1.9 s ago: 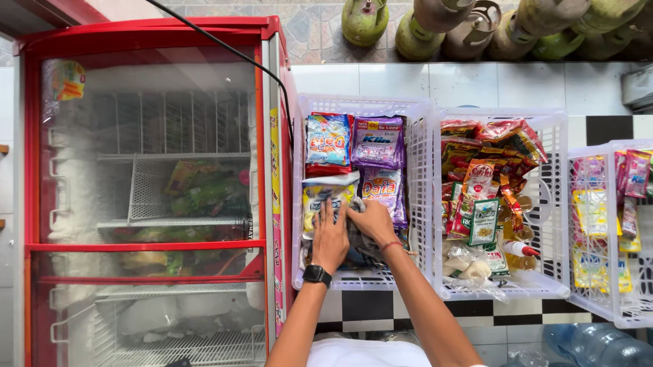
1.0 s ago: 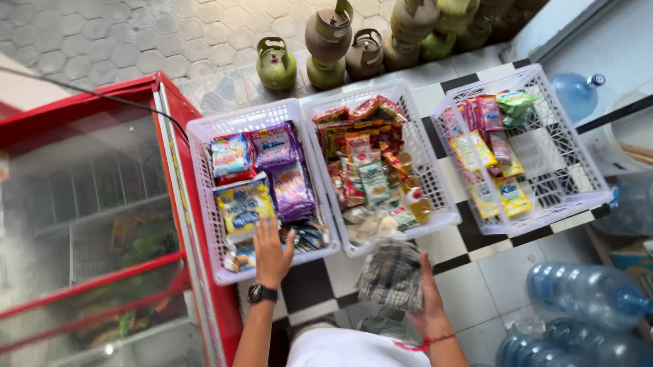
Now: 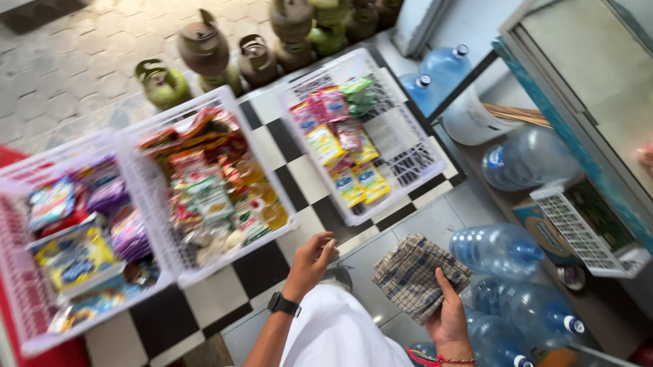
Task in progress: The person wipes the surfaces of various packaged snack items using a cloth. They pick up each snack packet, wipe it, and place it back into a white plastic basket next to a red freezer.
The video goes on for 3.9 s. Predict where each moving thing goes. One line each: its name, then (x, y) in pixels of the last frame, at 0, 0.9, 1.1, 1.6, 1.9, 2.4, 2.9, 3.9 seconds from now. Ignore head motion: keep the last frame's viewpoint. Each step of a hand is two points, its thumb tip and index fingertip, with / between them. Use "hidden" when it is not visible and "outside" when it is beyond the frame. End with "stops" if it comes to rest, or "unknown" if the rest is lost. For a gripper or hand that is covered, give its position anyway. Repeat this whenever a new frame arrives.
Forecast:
checkered cloth: (418, 275) (454, 191) (467, 168) (437, 150) (437, 160) (332, 219) (259, 295) (209, 287)
yellow Klin sachet: (372, 185) (361, 188) (365, 189) (362, 190) (367, 168) (313, 237) (252, 340) (154, 329)
left hand: (333, 245)/(334, 237) (377, 194)/(346, 178) (371, 197)/(354, 178) (355, 192)/(336, 182) (369, 173)/(362, 173) (320, 235)/(309, 214) (249, 332)/(229, 302) (136, 334)/(159, 311)
right hand: (440, 270)/(428, 260) (470, 180)/(455, 177) (478, 158)/(463, 158) (448, 137)/(434, 137) (446, 148)/(432, 147) (347, 240)/(327, 216) (280, 318)/(253, 288) (207, 288)/(196, 272)

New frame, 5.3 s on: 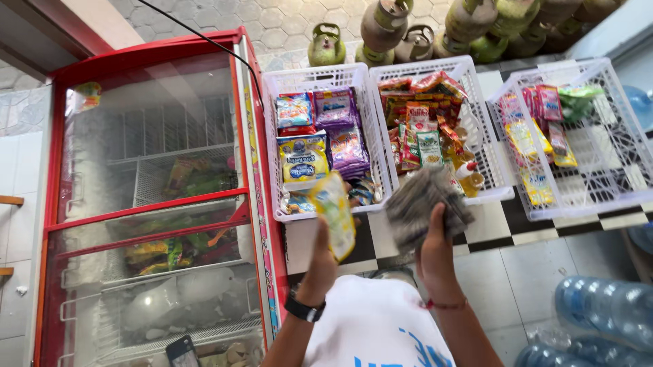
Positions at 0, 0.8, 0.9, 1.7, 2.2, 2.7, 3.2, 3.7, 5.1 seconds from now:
checkered cloth: (425, 207) (394, 250) (378, 252) (354, 237) (399, 263) (405, 272) (457, 299) (563, 346) (641, 253)
yellow Klin sachet: (334, 214) (366, 221) (350, 216) (309, 190) (344, 160) (349, 160) (346, 155) (320, 160) (320, 160)
pale pink Klin sachet: (557, 138) (557, 138) (557, 138) (557, 138) (557, 138) (557, 138) (557, 138) (557, 138) (545, 147)
left hand: (321, 219)/(338, 192) (356, 230)/(336, 194) (336, 216)/(347, 208) (294, 198)/(303, 185) (336, 158)/(329, 145) (351, 165)/(354, 145) (339, 158)/(336, 143) (465, 256)/(469, 247) (517, 171)/(516, 158)
right hand: (432, 209)/(414, 198) (364, 254)/(370, 231) (369, 244)/(371, 223) (351, 245)/(349, 225) (405, 259)/(403, 250) (415, 268)/(408, 264) (473, 300)/(463, 289) (586, 357)/(574, 340) outside/(645, 239)

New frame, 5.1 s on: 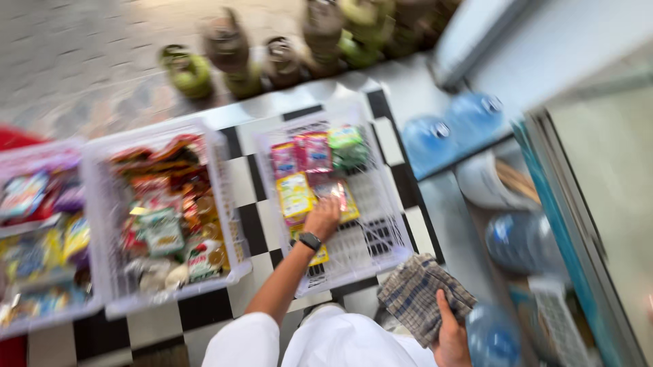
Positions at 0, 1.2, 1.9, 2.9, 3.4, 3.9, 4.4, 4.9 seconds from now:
checkered cloth: (424, 298) (316, 352) outside outside outside outside outside outside
pale pink Klin sachet: (332, 192) outside outside outside outside outside outside outside
left hand: (334, 208)/(334, 193) (301, 363)/(288, 322) outside outside outside outside outside outside
right hand: (441, 293)/(434, 280) (342, 356)/(304, 355) outside outside outside outside outside outside

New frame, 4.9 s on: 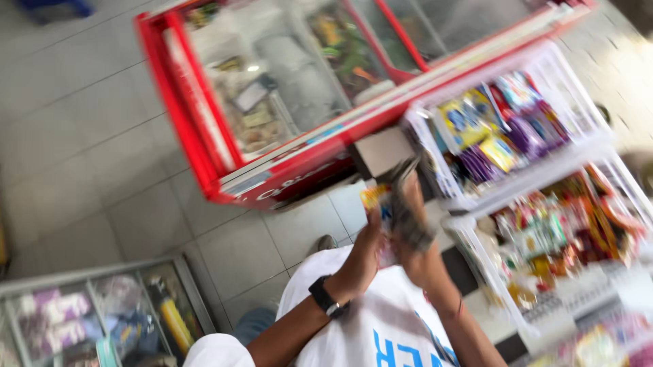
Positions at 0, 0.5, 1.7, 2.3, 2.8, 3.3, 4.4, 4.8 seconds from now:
checkered cloth: (407, 209) (457, 291) (450, 251) (435, 336) outside outside outside (551, 294)
pale pink Klin sachet: (379, 206) (472, 254) (474, 199) (521, 165) (510, 172) (519, 161) stops
yellow Klin sachet: outside outside outside outside outside outside (541, 363) (553, 341)
left hand: (365, 210)/(393, 200) (461, 247)/(449, 221) (451, 202)/(454, 193) (500, 170)/(518, 137) (490, 179)/(507, 164) outside (543, 352)/(562, 335) (577, 328)/(598, 287)
right hand: (400, 228)/(402, 201) (431, 275)/(454, 260) (458, 231)/(456, 224) (453, 331)/(453, 331) outside outside outside/(593, 366) (530, 299)/(538, 283)

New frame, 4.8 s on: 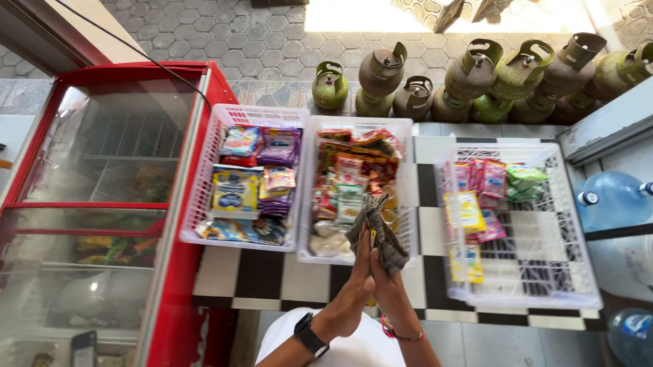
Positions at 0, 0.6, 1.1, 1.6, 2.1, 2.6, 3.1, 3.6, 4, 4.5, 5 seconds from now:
checkered cloth: (377, 232) (330, 262) (362, 251) (322, 270) (322, 272) (347, 246) (267, 277) (314, 274) (329, 316) (349, 312) (435, 300)
yellow Klin sachet: (371, 296) (273, 277) (241, 235) (243, 244) (295, 264) (247, 227) (225, 214) (263, 210) (288, 186) (295, 184) (280, 182)
left hand: (372, 269)/(364, 221) (294, 252)/(289, 212) (236, 230)/(253, 216) (274, 267)/(286, 232) (277, 267)/(271, 229) (249, 244)/(257, 229) (225, 235)/(233, 222) (266, 214)/(254, 195) (296, 191)/(287, 177) (294, 190)/(295, 175) (347, 227)/(344, 214)
right hand: (370, 253)/(369, 232) (311, 273)/(324, 252) (364, 252)/(375, 236) (292, 286)/(309, 253) (305, 270)/(314, 249) (348, 250)/(356, 234) (274, 283)/(269, 264) (320, 269)/(319, 261) (337, 313)/(339, 306) (358, 311)/(361, 303) (447, 297)/(446, 288)

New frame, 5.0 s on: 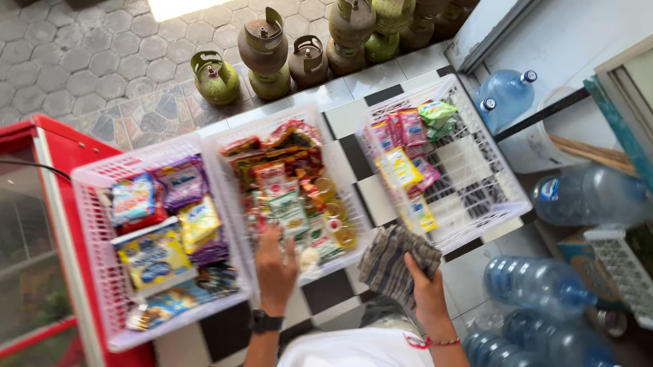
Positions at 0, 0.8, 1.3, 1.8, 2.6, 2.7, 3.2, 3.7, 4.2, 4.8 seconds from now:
checkered cloth: (398, 264) (501, 267) (526, 273) (538, 273) (399, 236) (384, 208) (320, 261) (300, 290) (324, 306) (333, 334)
bright pink Klin sachet: (425, 174) (412, 174) (448, 195) (443, 197) (390, 218) (396, 246) (303, 323) (253, 323) (284, 332) (234, 306)
left hand: (289, 239)/(280, 226) (411, 184)/(406, 168) (453, 218)/(448, 195) (449, 203)/(439, 197) (395, 237)/(368, 204) (406, 262)/(379, 225) (326, 342)/(294, 284) (275, 335)/(251, 278) (252, 334)/(263, 310) (208, 300)/(233, 301)
right hand: (407, 257)/(403, 248) (516, 260)/(515, 253) (541, 265)/(538, 259) (555, 267)/(552, 259) (398, 256)/(385, 227) (399, 238)/(374, 223) (336, 295)/(316, 263) (331, 340)/(311, 284) (299, 337)/(301, 293) (326, 328)/(332, 301)

